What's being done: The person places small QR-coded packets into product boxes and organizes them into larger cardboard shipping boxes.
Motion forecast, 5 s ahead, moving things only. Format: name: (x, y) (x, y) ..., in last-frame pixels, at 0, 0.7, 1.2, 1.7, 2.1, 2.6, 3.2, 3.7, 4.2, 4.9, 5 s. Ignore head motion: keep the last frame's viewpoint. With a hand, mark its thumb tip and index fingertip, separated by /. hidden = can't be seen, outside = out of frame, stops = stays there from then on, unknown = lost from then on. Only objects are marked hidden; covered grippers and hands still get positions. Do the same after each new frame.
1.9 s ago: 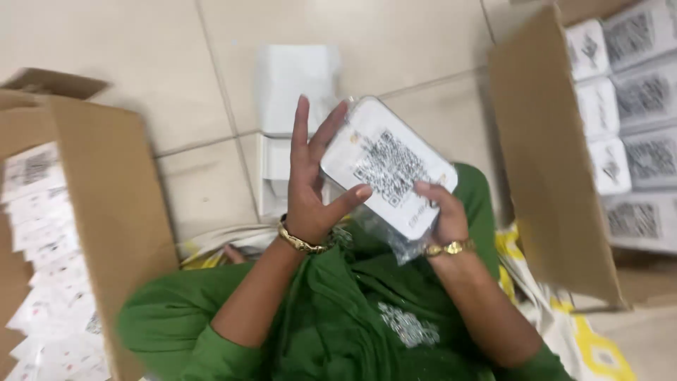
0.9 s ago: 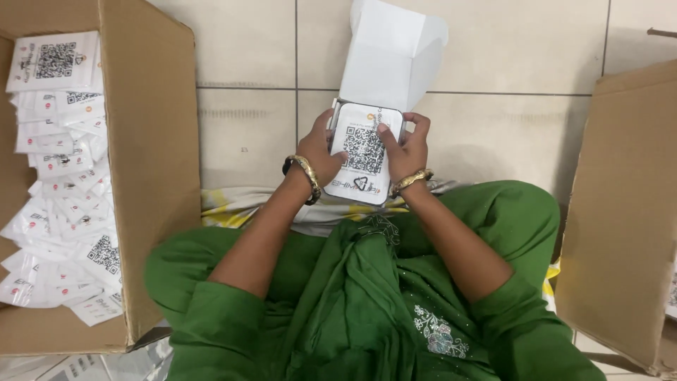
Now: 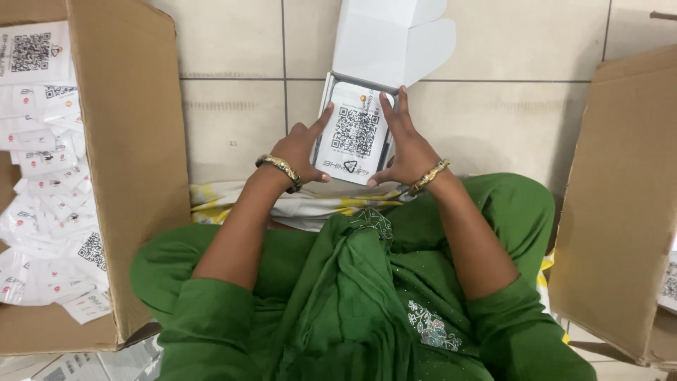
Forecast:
white JioVoiceBox product box: (358, 127) (339, 142) (354, 147) (349, 147) (349, 147) (349, 147) (349, 147) (359, 151) (364, 135) (359, 144) (362, 147)
plastic-wrapped QR speaker device: (354, 132) (328, 160) (344, 161) (290, 206) (290, 206) hidden hidden hidden hidden hidden hidden
flat QR card packet: hidden hidden hidden (33, 192) (46, 231) (357, 135) (360, 146) (361, 148) (363, 162) hidden hidden
left hand: (326, 185)/(330, 104) (321, 175)/(305, 153) (55, 171)/(57, 182) (50, 210)/(38, 208) (74, 284)/(7, 280) (349, 180)/(309, 109) (347, 188)/(337, 135) (351, 191)/(337, 150) (335, 158)/(300, 83) (311, 159)/(333, 121) (315, 161)/(330, 121)
right hand: (372, 187)/(388, 90) (370, 175)/(347, 98) (305, 177)/(302, 125) (56, 243)/(17, 218) (90, 235)/(96, 212) (376, 145)/(390, 96) (389, 136)/(392, 108) (467, 25)/(427, 17) (403, 138)/(404, 78) (432, 153)/(388, 115) (410, 149)/(389, 111)

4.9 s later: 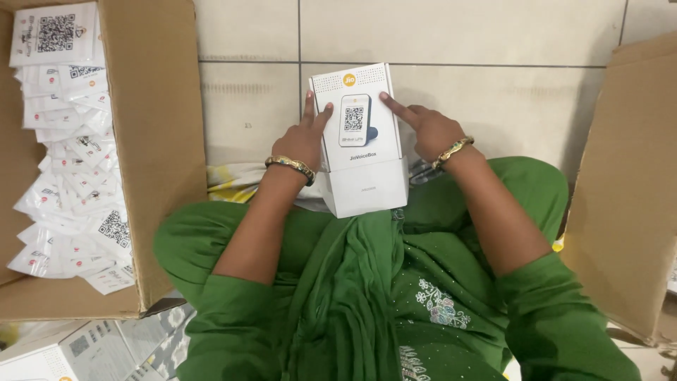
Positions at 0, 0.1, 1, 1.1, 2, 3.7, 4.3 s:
white JioVoiceBox product box: (355, 127) (359, 129) (357, 109) (358, 107) (364, 103) hidden hidden
left hand: (309, 143)/(332, 106) (314, 145)/(328, 106) (348, 158)/(342, 156) (347, 159)/(331, 155) (326, 156)/(349, 105) (353, 136)/(350, 111) (246, 149)/(237, 138)
right hand: (430, 138)/(386, 99) (409, 133)/(387, 95) (391, 161)/(389, 144) (391, 162)/(390, 143) (384, 140)/(376, 102) outside (235, 106)/(223, 81)

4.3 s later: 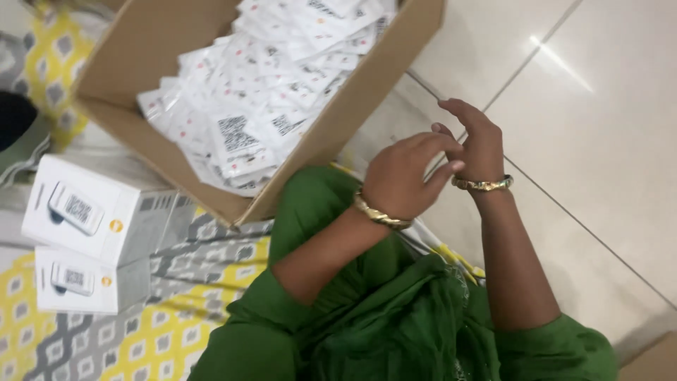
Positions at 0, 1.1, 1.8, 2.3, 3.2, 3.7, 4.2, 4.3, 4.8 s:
white JioVoiceBox product box: (93, 212) (189, 294) (530, 202) (555, 189) (549, 209) (548, 211) (533, 203) (533, 205) (543, 213)
left hand: (445, 170)/(444, 156) (144, 338)/(145, 278) (518, 232)/(515, 222) (485, 280)/(518, 266) (493, 256)/(502, 243) (492, 268)/(511, 243) (488, 275)/(502, 247) (488, 280)/(500, 250) (495, 276)/(500, 249)
right hand: (438, 126)/(447, 103) (279, 292)/(279, 213) (554, 231)/(551, 234) (572, 246)/(582, 242) (571, 268)/(566, 259) (616, 177)/(630, 169) (502, 222)/(520, 193) (502, 220)/(520, 193) (516, 233)/(516, 214)

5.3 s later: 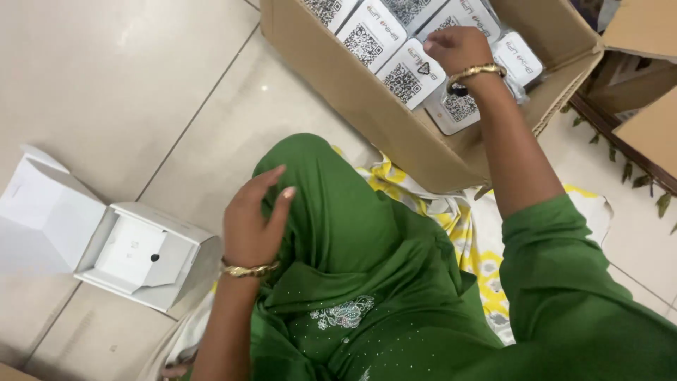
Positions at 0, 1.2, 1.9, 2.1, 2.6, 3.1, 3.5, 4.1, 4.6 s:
white JioVoiceBox product box: (143, 257) (143, 257) (143, 257) (143, 257) (134, 239) (168, 227) (177, 201) stops
plastic-wrapped QR speaker device: (457, 26) (433, 58) (150, 241) (160, 228) (159, 224) (196, 205) (209, 151) stops
flat QR card packet: hidden hidden hidden hidden hidden hidden hidden outside (42, 350)
left hand: (289, 193)/(279, 170) (341, 138)/(251, 79) (104, 250)/(113, 236) (125, 234)/(114, 235) (204, 262)/(125, 238) (212, 257)/(141, 238) outside outside outside
right hand: (421, 49)/(425, 40) (468, 51)/outside (158, 217)/(156, 188) (156, 217)/(155, 197) (215, 233)/(154, 186) (229, 237)/(173, 195) outside outside (102, 350)/(96, 331)

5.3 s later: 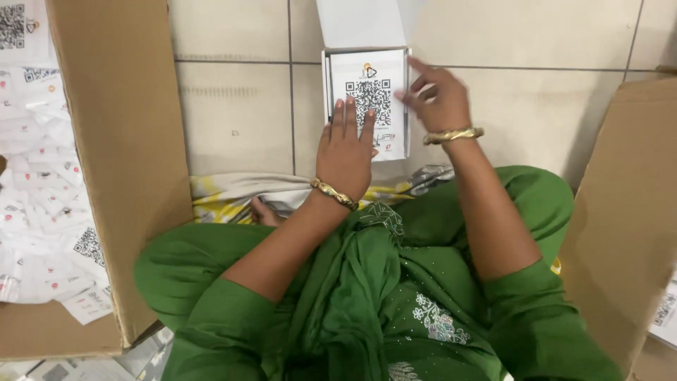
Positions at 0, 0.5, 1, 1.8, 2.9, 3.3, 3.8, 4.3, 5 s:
white JioVoiceBox product box: (367, 104) (369, 106) (379, 88) (371, 101) (357, 82) (363, 88) outside hidden hidden
left hand: (373, 150)/(368, 112) (375, 151)/(370, 111) (354, 117)/(337, 30) (316, 119)/(344, 79) (337, 134)/(349, 84) (331, 136)/(353, 100) (347, 62)/outside (346, 78)/(337, 12) (147, 335)/(132, 329)
right hand: (403, 88)/(422, 48) (450, 19)/(441, 2) (425, 87)/(430, 34) (442, 130)/(394, 93) (378, 131)/(365, 86) (382, 130)/(366, 101) outside outside (211, 281)/(193, 270)

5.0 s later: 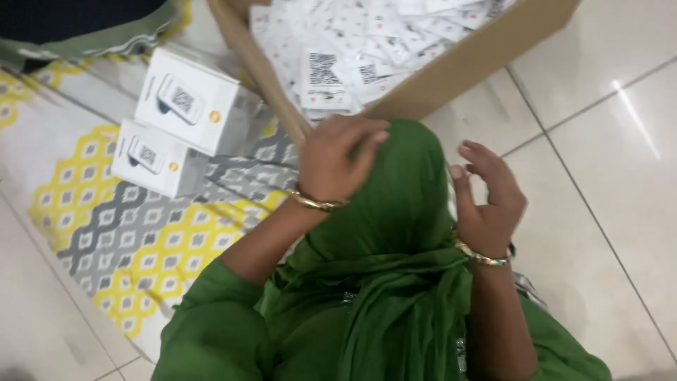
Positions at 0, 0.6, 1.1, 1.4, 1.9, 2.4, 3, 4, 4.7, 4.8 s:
white JioVoiceBox product box: (194, 101) (197, 129) (197, 145) (274, 176) (594, 226) (565, 225) (578, 227) (555, 214) (539, 222) (533, 215)
left hand: (372, 143)/(373, 128) (187, 167)/(189, 168) (206, 180)/(207, 178) (197, 198)/(217, 146) (636, 198)/(642, 143) (486, 280)/(493, 267) (526, 283)/(541, 280) (521, 270)/(535, 251) (517, 273)/(519, 269) (507, 275)/(519, 266)
right hand: (451, 172)/(460, 154) (229, 190)/(240, 128) (224, 174)/(233, 121) (321, 182)/(346, 121) (617, 293)/(589, 263) (569, 276)/(551, 279) (581, 284)/(591, 288) unknown

